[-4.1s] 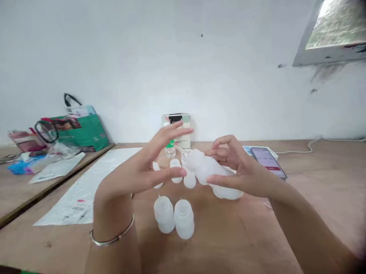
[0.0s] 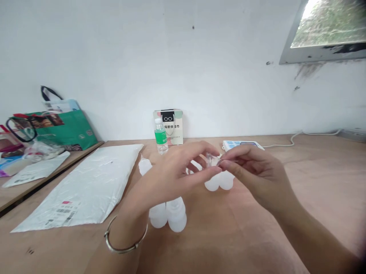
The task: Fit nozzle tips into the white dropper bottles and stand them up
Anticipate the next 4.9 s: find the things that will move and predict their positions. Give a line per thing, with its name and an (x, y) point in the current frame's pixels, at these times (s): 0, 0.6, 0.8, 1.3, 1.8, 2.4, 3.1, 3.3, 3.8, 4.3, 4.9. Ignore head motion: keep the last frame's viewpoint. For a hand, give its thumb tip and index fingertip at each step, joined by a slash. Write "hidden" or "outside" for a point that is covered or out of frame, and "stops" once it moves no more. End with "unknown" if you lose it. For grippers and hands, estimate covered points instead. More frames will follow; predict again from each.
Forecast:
white dropper bottle: (194, 172) (194, 172) (194, 172) (194, 172) (194, 172) (194, 172) (194, 172) (194, 172) (194, 172) (194, 172) (191, 160)
clear nozzle tip: (212, 161) (182, 151) (184, 154) (188, 160) (193, 165) (196, 167) (195, 173) (193, 168) (201, 178) (167, 140) (164, 134)
white screw collar ring: (255, 174) (252, 165) (251, 163) (202, 165) (201, 168) (200, 170) (195, 176) (192, 171) (201, 183) (163, 143) (159, 137)
left hand: (225, 171)/(227, 161) (186, 163)/(180, 141) (187, 166)/(180, 147) (198, 173)/(190, 159) (204, 177)/(197, 164) (202, 181)/(200, 163) (195, 181)/(194, 171) (194, 175)/(191, 166) (200, 186)/(199, 176) (173, 154)/(164, 127) (165, 146)/(166, 128)

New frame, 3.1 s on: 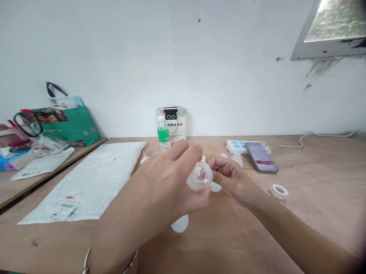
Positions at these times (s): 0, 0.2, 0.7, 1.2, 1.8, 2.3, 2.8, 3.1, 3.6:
white dropper bottle: (201, 167) (201, 167) (201, 167) (201, 167) (196, 159) (213, 211) (210, 205) (218, 211) (218, 217)
clear nozzle tip: (200, 174) (197, 168) (205, 179) (172, 137) (170, 131) (213, 158) (209, 190) (209, 202) hidden
white screw collar ring: (200, 177) (197, 172) (205, 185) (167, 141) (164, 134) (210, 166) (209, 193) (210, 205) hidden
left hand: (199, 182)/(199, 171) (198, 176)/(196, 166) (205, 188)/(205, 178) (177, 153)/(168, 124) (168, 144)/(170, 125) (218, 179)/(215, 146) (209, 200)/(218, 186) (214, 211)/(211, 207) (207, 214)/(218, 213)
right hand: (206, 173)/(207, 177) (205, 170)/(207, 177) (205, 170)/(210, 174) (211, 149)/(209, 153) (200, 153)/(201, 155) (210, 202)/(217, 200) (202, 223)/(200, 202) (207, 226)/(205, 205) (210, 227)/(205, 207)

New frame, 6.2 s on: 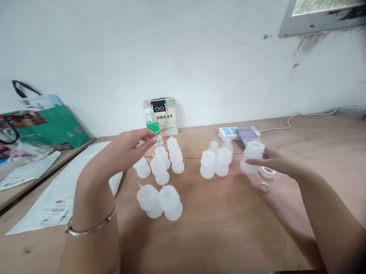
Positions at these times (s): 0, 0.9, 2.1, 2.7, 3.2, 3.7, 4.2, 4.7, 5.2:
white dropper bottle: (252, 158) (244, 163) stops
clear nozzle tip: (256, 145) (246, 151) hidden hidden hidden hidden hidden hidden hidden
white screw collar ring: (255, 148) (246, 155) hidden hidden hidden hidden hidden hidden hidden
white screw collar ring: (267, 172) (260, 179) hidden (202, 173) (204, 179) (204, 180) (210, 173) (209, 184) (209, 179)
clear nozzle tip: (264, 186) (263, 186) hidden (193, 186) (199, 183) (203, 181) (206, 181) (209, 182) (208, 178)
left hand: (157, 141)/(159, 139) (154, 144)/(156, 140) (215, 176)/(215, 176) (185, 172)/(192, 180) unknown
right hand: (246, 159)/(248, 153) (260, 189)/(255, 185) (217, 164)/(212, 169) (211, 169)/(204, 160) (212, 169)/(203, 170) (210, 174)/(201, 175) (206, 179)/(205, 172) (204, 179)/(206, 179) (206, 176)/(207, 178)

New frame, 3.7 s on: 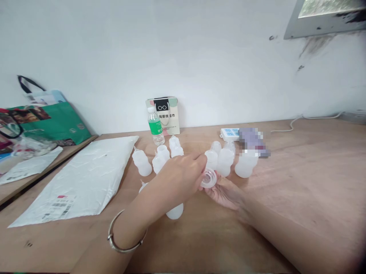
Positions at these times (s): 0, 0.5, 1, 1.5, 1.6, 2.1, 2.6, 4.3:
white dropper bottle: (163, 153) (163, 153) (163, 153) (163, 153) (163, 153) (163, 153) (163, 153) (210, 205)
white screw collar ring: (209, 179) (215, 172) (213, 183) (212, 178) (214, 183) (214, 179) (209, 174) (202, 178)
clear nozzle tip: (207, 180) (210, 180) (212, 181) (211, 177) (214, 182) (213, 179) (209, 172) (205, 171)
left hand: (202, 172)/(198, 176) (216, 178)/(211, 170) (210, 184)/(208, 179) (209, 181)/(205, 174) (208, 186)/(208, 179) (210, 181)/(209, 176) (210, 176)/(202, 160) (220, 210)/(224, 198)
right hand: (213, 174)/(203, 174) (209, 178)/(207, 171) (207, 178)/(208, 179) (208, 176)/(210, 178) (209, 176)/(209, 179) (212, 177)/(211, 179) (215, 166)/(205, 168) (205, 172)/(201, 164)

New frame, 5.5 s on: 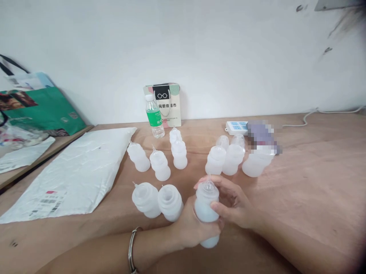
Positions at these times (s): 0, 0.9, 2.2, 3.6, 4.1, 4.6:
white dropper bottle: (208, 215) (209, 225) (207, 225) (206, 221) stops
left hand: (224, 227)/(215, 215) (229, 236)/(222, 238) (228, 233)/(222, 235) (225, 229)/(219, 224) (224, 226)/(220, 226) (227, 228)/(220, 228)
right hand: (209, 204)/(199, 183) (216, 207)/(207, 187) (212, 197)/(203, 186) (224, 175)/(205, 168) (212, 189)/(204, 172) (214, 192)/(200, 174)

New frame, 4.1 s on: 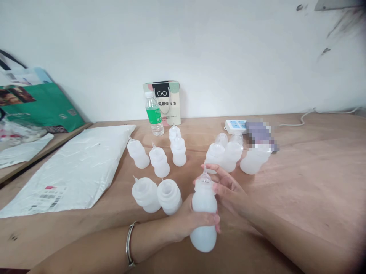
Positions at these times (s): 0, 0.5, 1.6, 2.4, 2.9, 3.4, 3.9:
white dropper bottle: (204, 215) (204, 217) (205, 193) (205, 193) (196, 183) stops
white screw collar ring: (205, 185) (205, 186) (205, 186) (205, 186) (197, 174) stops
clear nozzle tip: (205, 175) (206, 176) (206, 182) (207, 181) (199, 169) hidden hidden
clear bottle cap: hidden hidden hidden (220, 140) (220, 140) (218, 134) (198, 169)
left hand: (222, 219)/(218, 220) (225, 221)/(218, 222) (211, 203)/(207, 182) (210, 202)/(205, 186) (205, 190)/(198, 174) unknown
right hand: (211, 185)/(203, 169) (213, 188)/(199, 171) (207, 198)/(210, 179) (199, 199)/(212, 176) (226, 134)/(220, 129) (219, 118)/(220, 114) (207, 166)/(189, 164)

